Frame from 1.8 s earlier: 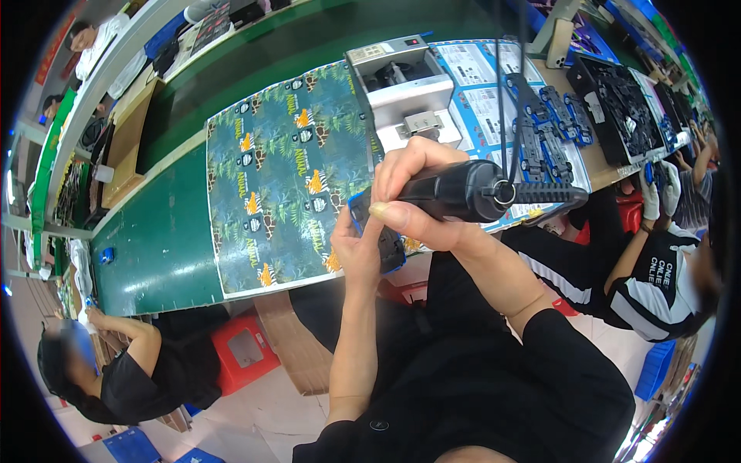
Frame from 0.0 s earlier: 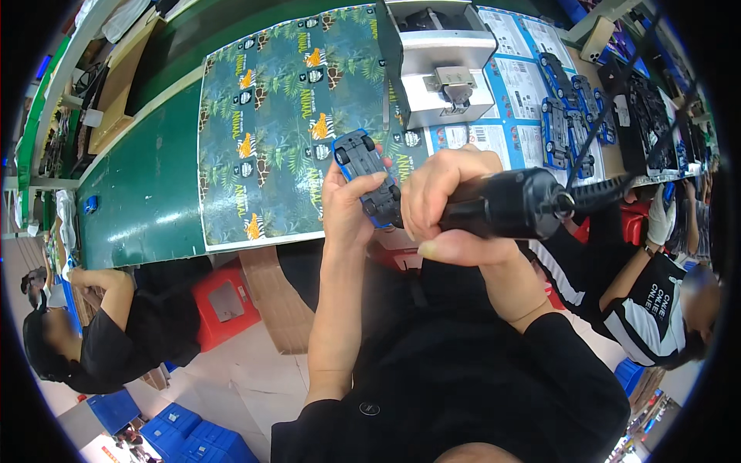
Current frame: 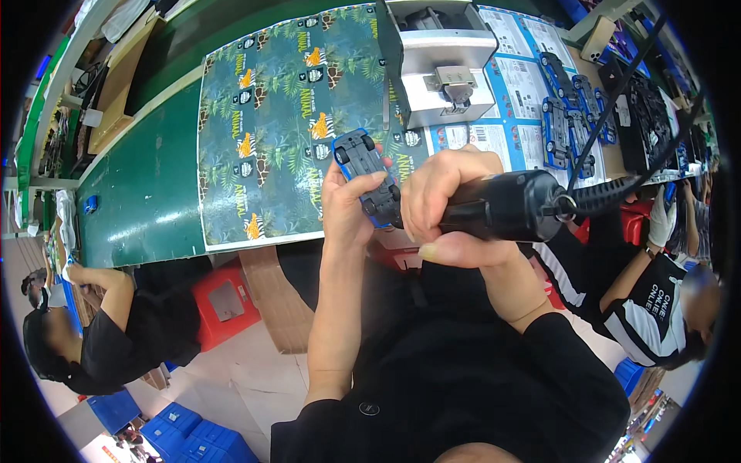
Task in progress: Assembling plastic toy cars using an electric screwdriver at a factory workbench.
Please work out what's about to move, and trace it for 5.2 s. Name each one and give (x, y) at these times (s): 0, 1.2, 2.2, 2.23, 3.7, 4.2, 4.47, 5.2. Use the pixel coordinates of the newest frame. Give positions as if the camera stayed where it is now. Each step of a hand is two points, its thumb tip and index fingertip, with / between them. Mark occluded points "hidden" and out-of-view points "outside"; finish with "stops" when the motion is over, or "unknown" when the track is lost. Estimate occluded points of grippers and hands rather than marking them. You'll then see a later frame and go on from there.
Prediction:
black electric screwdriver: (492, 207) (553, 170) (588, 210) (597, 217) (603, 218) (591, 204) (591, 199) (606, 194)
blue toy car: (369, 179) (334, 158) (144, 191) stops
blue toy car: (556, 133) (556, 133) (556, 133) (556, 133) (429, 213) (439, 220) (438, 222) (441, 230)
left hand: (380, 176)/(364, 144) (387, 182)/(355, 120) (492, 170)/(497, 148) (508, 165)/(510, 142) (438, 191)/(434, 182) (422, 184)/(444, 187) (409, 183)/(445, 189) (451, 203)/(451, 202)
right hand: (421, 251)/(436, 216) (524, 155)/(536, 151) (549, 204)/(560, 196) (556, 212)/(567, 203) (631, 228)/(621, 199) (577, 201)/(576, 177) (581, 198)/(574, 174) (637, 201)/(620, 171)

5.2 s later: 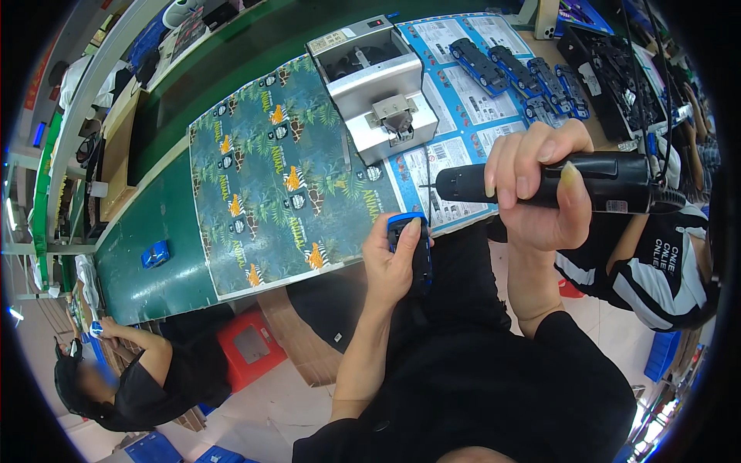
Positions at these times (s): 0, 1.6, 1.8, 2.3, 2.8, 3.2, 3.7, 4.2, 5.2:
black electric screwdriver: (544, 183) (457, 151) (449, 160) (440, 175) (448, 167) (508, 116) (486, 109) (486, 109) (486, 86)
blue toy car: (411, 250) (390, 231) (392, 231) (388, 233) (394, 234) (366, 222) (350, 226) (371, 240) (368, 226)
left hand: (414, 224)/(418, 222) (394, 198)/(392, 194) (398, 198)/(396, 195) (396, 196)/(393, 192) (396, 198)/(393, 195) (363, 200)/(360, 191) (362, 210)/(338, 194) (357, 241)/(342, 211) (371, 203)/(372, 196)
right hand: (576, 181)/(548, 154) (410, 162)/(423, 148) (393, 173)/(409, 158) (371, 208)/(395, 184) (372, 197)/(395, 182) (470, 95)/(469, 97) (475, 169)/(494, 140) (402, 249)/(401, 227) (483, 51)/(472, 62)

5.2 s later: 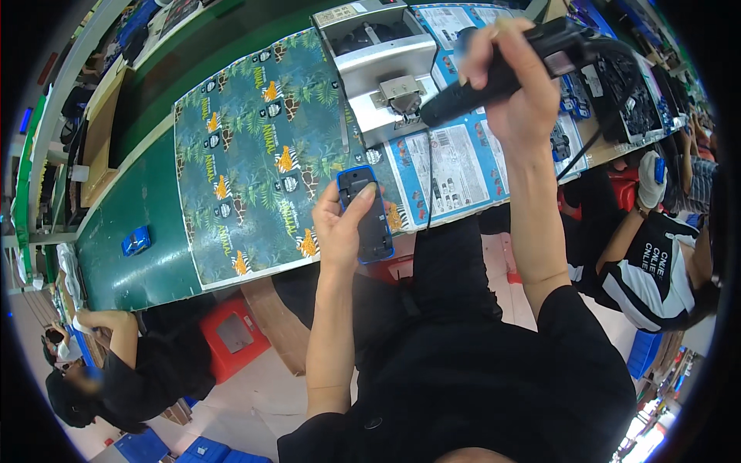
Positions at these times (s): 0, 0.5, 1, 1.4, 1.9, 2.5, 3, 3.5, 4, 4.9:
black electric screwdriver: (504, 74) (440, 35) (481, 132) (453, 179) (452, 169) (509, 195) (523, 153) (518, 149) (526, 161) (567, 149)
blue toy car: (366, 214) (379, 195) (361, 211) (355, 211) (355, 215) (344, 238) (194, 235) (104, 226) stops
blue toy car: hidden hidden hidden (474, 80) (474, 80) (474, 80) (474, 80) (474, 80) (474, 80) (488, 93)
left hand: (368, 190)/(368, 182) (387, 197)/(377, 183) (384, 191)/(376, 178) (383, 192)/(375, 179) (385, 192)/(378, 181) (379, 199)/(368, 184) (278, 234)/(252, 185) (171, 264)/(141, 260) (446, 175)/(447, 143) (502, 93)/(486, 69)
right hand: (506, 38)/(494, 49) (343, 46)/(378, 51) (467, 121)/(466, 111) (396, 199)/(420, 160) (394, 192)/(417, 161) (515, 205)/(517, 178) (522, 130)/(523, 132) (516, 130)/(515, 130) (481, 165)/(498, 147) (538, 141)/(541, 133)

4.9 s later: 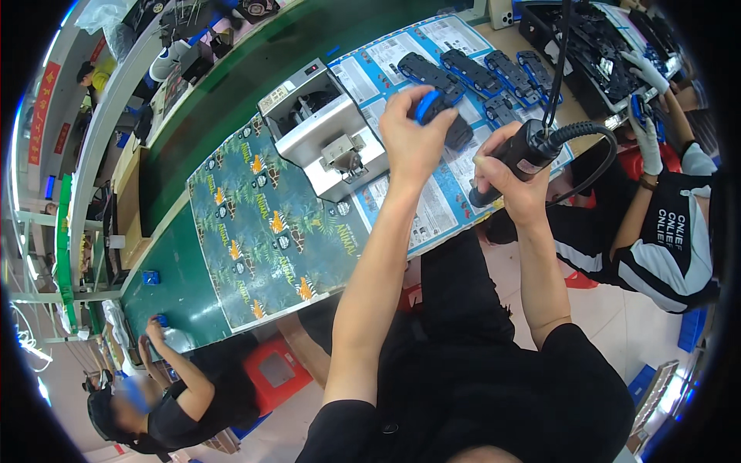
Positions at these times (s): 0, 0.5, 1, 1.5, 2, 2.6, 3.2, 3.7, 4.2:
black electric screwdriver: (515, 160) (469, 147) (333, 127) (359, 181) (331, 242) (339, 229) (348, 229) (355, 223) (366, 236)
blue toy car: (442, 118) (329, 255) (354, 263) (364, 260) (368, 262) stops
left hand: (451, 116)/(431, 96) (287, 239)/(301, 223) (340, 246)/(343, 231) (361, 241)/(359, 229) (366, 241)/(360, 228) stops
right hand: (477, 163)/(485, 151) (420, 158)/(428, 145) (287, 138)/(303, 137) (335, 166)/(345, 165) (312, 246)/(316, 228) (342, 216)/(331, 206) (313, 240)/(332, 221) (311, 263)/(328, 237) (319, 267)/(332, 246)

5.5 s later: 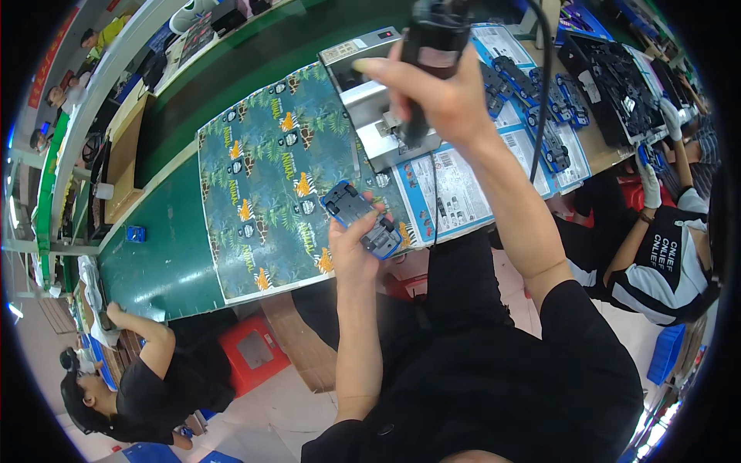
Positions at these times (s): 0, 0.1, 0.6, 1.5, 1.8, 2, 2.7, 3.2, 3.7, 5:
black electric screwdriver: (431, 58) (471, 117) (448, 193) (446, 223) (511, 194) (517, 167) (507, 163) (499, 123) stops
blue toy car: (362, 220) (365, 219) (365, 217) (370, 216) (339, 212) (331, 213) (325, 223) (347, 231) (360, 274) (379, 285)
left hand: (372, 218)/(350, 193) (376, 215)/(354, 191) (375, 212)/(358, 189) (369, 203)/(366, 190) (283, 201)/(334, 176) (278, 201)/(329, 176) (307, 224)/(314, 187) (331, 236)/(332, 198) (366, 304)/(351, 261) (382, 300)/(368, 267)
right hand: (365, 79)/(387, 93) (431, 113)/(434, 128) (395, 226)/(410, 213) (411, 254)/(422, 234) (488, 198)/(494, 181) (481, 161)/(494, 158) (453, 176)/(474, 138) (376, 275)/(388, 224) (390, 291)/(383, 260) (394, 300)/(385, 268)

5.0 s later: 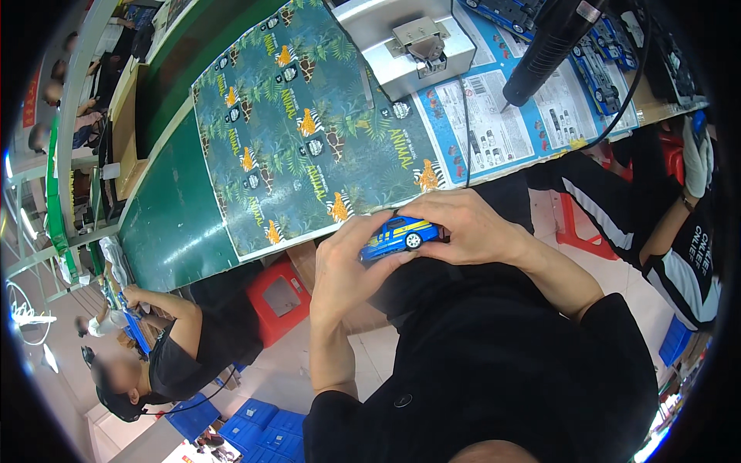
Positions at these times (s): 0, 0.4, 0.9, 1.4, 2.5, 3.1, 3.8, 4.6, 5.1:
black electric screwdriver: (549, 46) (549, 46) (549, 46) (549, 46) (549, 46) (549, 46) (543, 41) (471, 156) (489, 144)
blue toy car: (402, 235) (405, 237) (403, 228) (404, 233) (404, 215) (403, 192) (399, 175) (408, 178) (410, 185)
left hand: (405, 253)/(388, 215) (410, 254)/(393, 220) (412, 255)/(398, 213) (416, 243)/(404, 211) (395, 229)/(381, 187) (405, 197)/(392, 166) (400, 148)/(393, 138) (413, 150)/(406, 137) (419, 156)/(414, 145)
right hand: (418, 252)/(407, 216) (423, 256)/(413, 223) (418, 244)/(410, 199) (404, 234)/(398, 191) (407, 230)/(398, 196) (418, 198)/(405, 182) (523, 11)/outside (382, 196)/(413, 147) (409, 184)/(437, 148)

